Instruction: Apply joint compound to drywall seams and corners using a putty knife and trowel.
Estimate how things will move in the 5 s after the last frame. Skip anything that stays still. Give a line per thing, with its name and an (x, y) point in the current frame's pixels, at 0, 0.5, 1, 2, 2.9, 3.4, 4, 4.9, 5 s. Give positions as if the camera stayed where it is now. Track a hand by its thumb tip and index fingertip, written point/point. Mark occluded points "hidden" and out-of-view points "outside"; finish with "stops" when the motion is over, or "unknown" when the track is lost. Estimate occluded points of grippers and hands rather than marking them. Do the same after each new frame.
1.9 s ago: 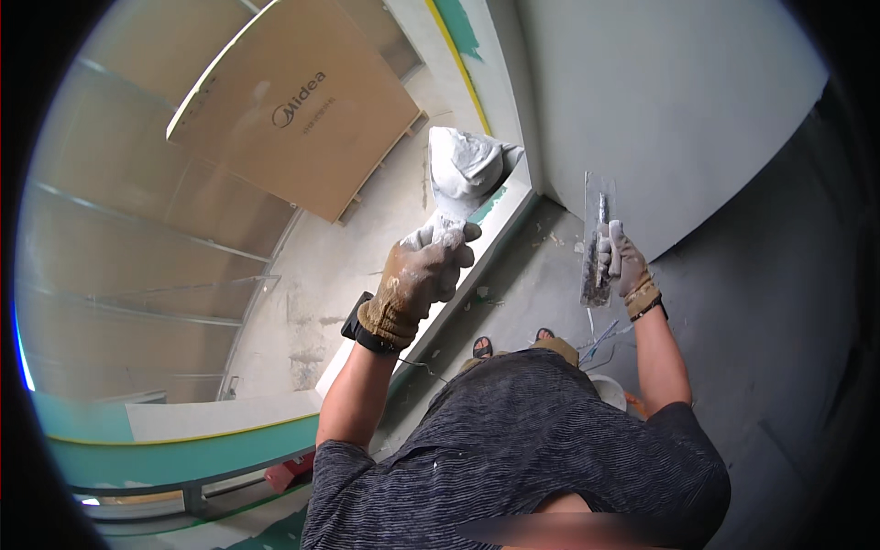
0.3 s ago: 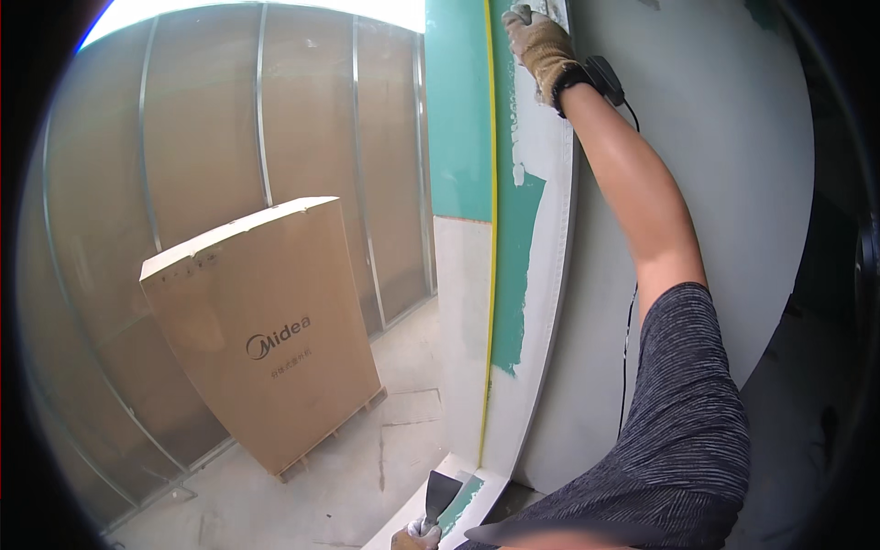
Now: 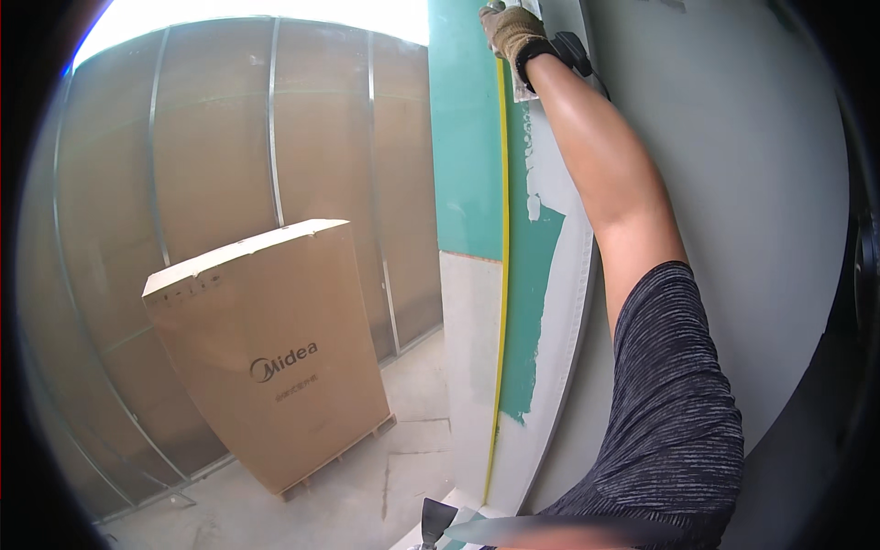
metal putty knife: (435, 528) (465, 501) (457, 517) (462, 521) (451, 531) (473, 517) (454, 529) stops
rectangular steel plastering trowel: (524, 48) (522, 50) (579, 46) (533, 100) (521, 154) (609, 154) (521, 220) (569, 272) (528, 282)
left hand: (435, 549)/outside (463, 529)/(453, 541) (457, 536)/(452, 545) (443, 545)/(451, 547) outside (466, 541)/(463, 541) outside stops
right hand: (491, 18)/(504, 23) (499, 39)/(495, 33) (567, 23)/(560, 11) (509, 69)/(514, 65) (504, 137)/(499, 141) (591, 128)/(583, 135) (491, 221)/(509, 224) (550, 289)/(555, 285) (502, 299)/(515, 289)

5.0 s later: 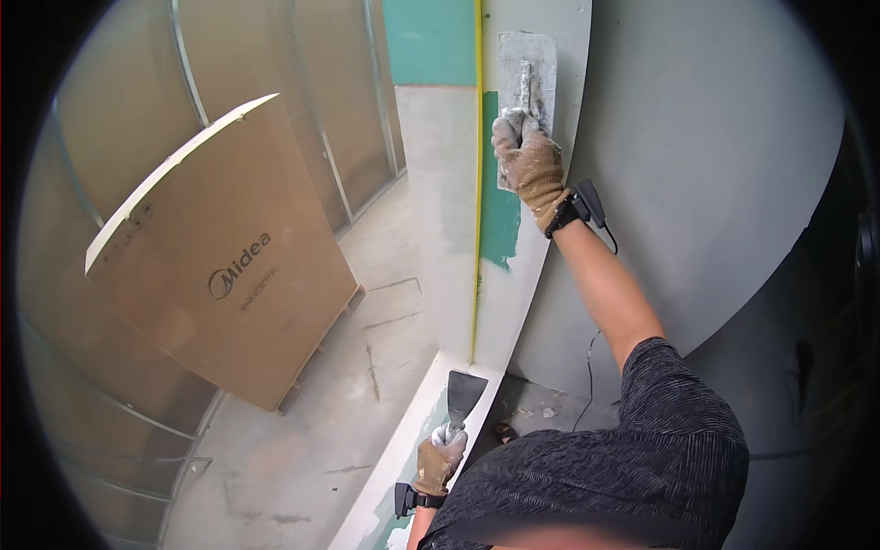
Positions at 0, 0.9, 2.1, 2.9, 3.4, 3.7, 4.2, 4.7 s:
metal putty knife: (461, 406) (460, 405) (455, 411) (570, 411) (474, 350) (485, 342) (450, 432) (442, 438)
rectangular steel plastering trowel: (525, 110) (619, 154) (592, 204) (611, 284) (584, 360) (559, 365) (516, 256) (502, 245)
left hand: (465, 435)/(459, 434) (463, 433)/(457, 439) (461, 437)/(457, 443) (542, 442)/(549, 451) (470, 390)/(481, 393) (474, 384)/(473, 383) (447, 459)/(437, 460) (444, 465)/(434, 470)
right hand: (495, 129)/(508, 118) (584, 170)/(592, 161) (567, 230)/(584, 215) (604, 295)/(600, 268) (601, 367)/(587, 362) (554, 402)/(543, 378) (488, 288)/(495, 274) (478, 263)/(488, 252)

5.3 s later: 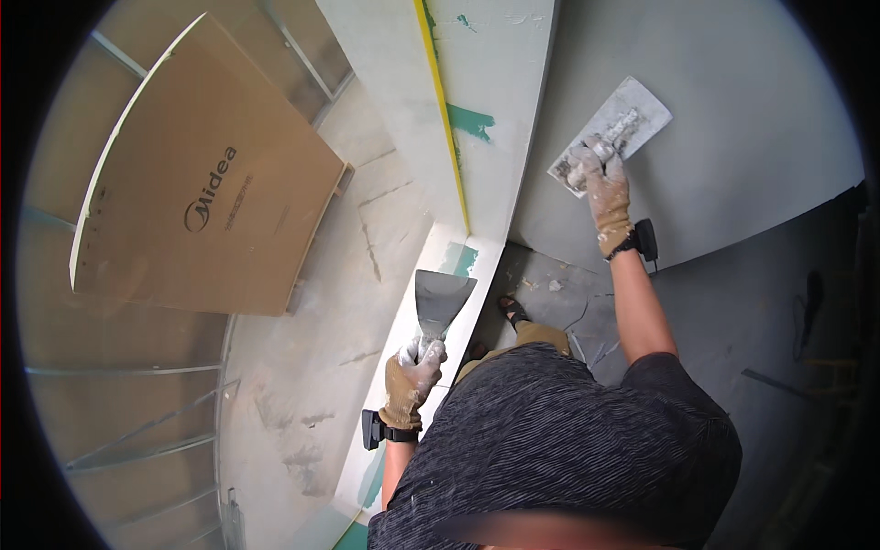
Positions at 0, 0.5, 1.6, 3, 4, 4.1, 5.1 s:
metal putty knife: (437, 312) (537, 291) (454, 201) (463, 214) (470, 288) (473, 288) (459, 308)
rectangular steel plastering trowel: (610, 136) (546, 192) hidden hidden hidden hidden outside
left hand: (440, 344)/(442, 348) (493, 328)/(510, 333) (464, 255)/(467, 239) (456, 250)/(471, 264) (469, 324)/(483, 326) (469, 324)/(483, 327) (454, 339)/(471, 339)
right hand: (577, 155)/(583, 141) (606, 195)/(570, 213) unknown

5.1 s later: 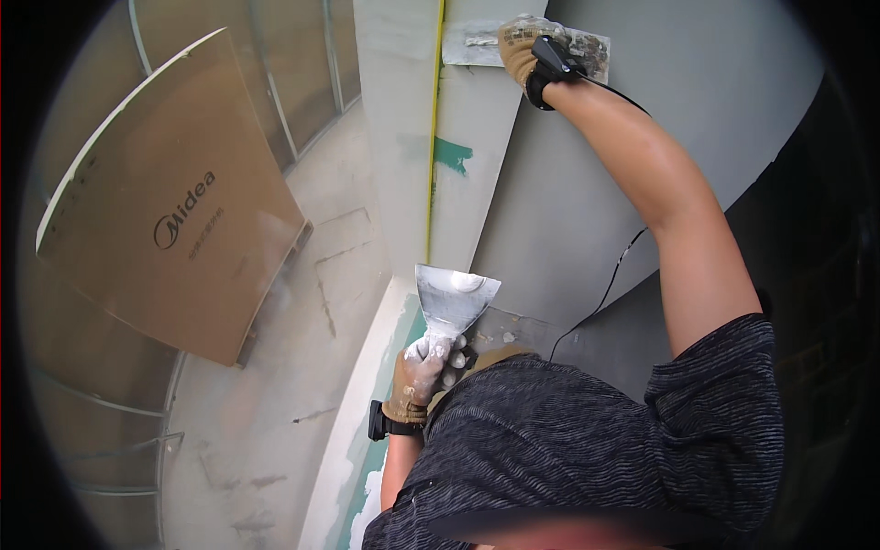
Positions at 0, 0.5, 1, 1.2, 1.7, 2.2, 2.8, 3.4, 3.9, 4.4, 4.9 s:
metal putty knife: (450, 311) (437, 324) (439, 322) (433, 316) (528, 291) (483, 294) (388, 271) (362, 237) (354, 316) (381, 271) (398, 203)
rectangular steel plastering trowel: (527, 51) (513, 103) (510, 159) (490, 205) (607, 158) (549, 291) (506, 308) (479, 254) (484, 142) hidden hidden
left hand: (447, 340)/(460, 346) (439, 351)/(453, 355) (441, 349)/(455, 354) (436, 347)/(450, 352) (513, 336)/(523, 352) (481, 342)/(488, 349) (401, 334)/(418, 323) (403, 299)/(406, 293) (377, 358)/(385, 352) (392, 320)/(401, 314) (404, 244)/(418, 248)
right hand: (525, 30)/(514, 26) (512, 92)/(495, 87) (497, 173)/(490, 158) (505, 200)/(507, 194) (579, 206)/(569, 155) (566, 280)/(553, 279) (513, 288)/(507, 294) (510, 335)/(477, 311) (491, 137)/(465, 147) unknown

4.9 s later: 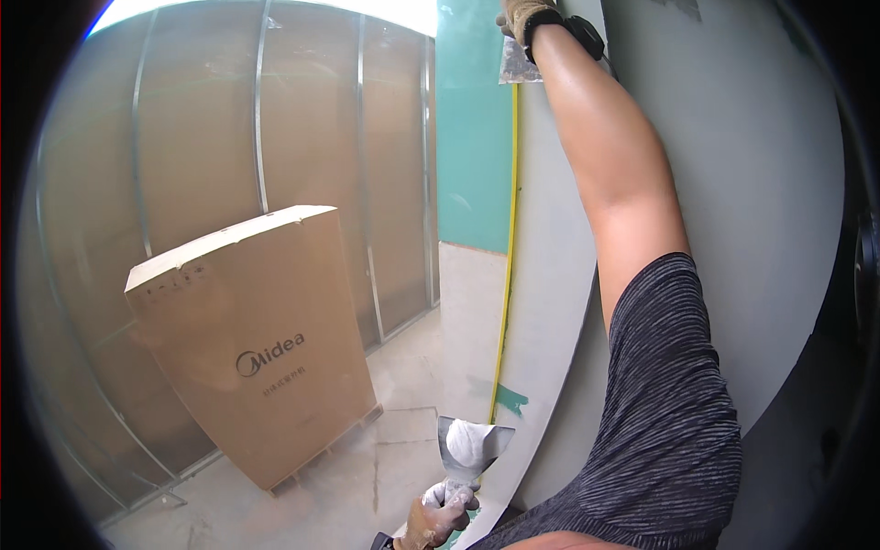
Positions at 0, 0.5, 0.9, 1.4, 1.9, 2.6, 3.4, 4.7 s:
metal putty knife: (467, 456) (437, 511) outside outside outside outside outside outside
rectangular steel plastering trowel: (521, 34) (512, 108) (492, 203) (505, 321) (491, 403) (531, 477) (560, 440) (524, 389)
left hand: (467, 491)/(479, 492) (438, 547)/(447, 543) outside outside outside outside outside outside
right hand: (515, 21)/(515, 19) (506, 105)/(510, 102) (499, 186)/(499, 179) (486, 323)/(496, 333) (471, 405)/(481, 400) (514, 480)/(521, 473) (546, 463)/(553, 447) (509, 417)/(526, 405)

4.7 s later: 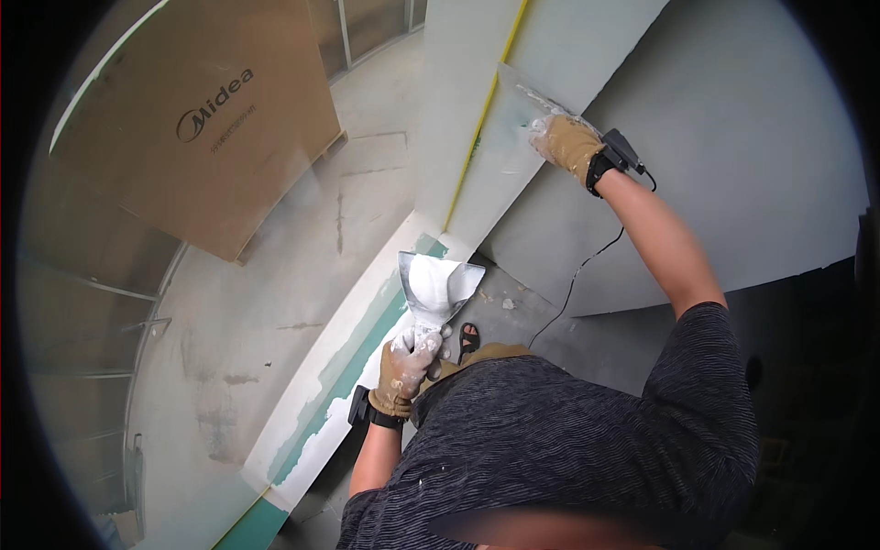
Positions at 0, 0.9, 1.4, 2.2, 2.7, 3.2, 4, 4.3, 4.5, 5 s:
metal putty knife: (433, 300) (431, 302) (436, 295) (439, 299) (438, 299) (446, 293) (444, 297) (459, 286) (451, 289) (450, 294)
rectangular steel plastering trowel: (553, 117) hidden hidden hidden hidden hidden hidden hidden hidden (663, 136)

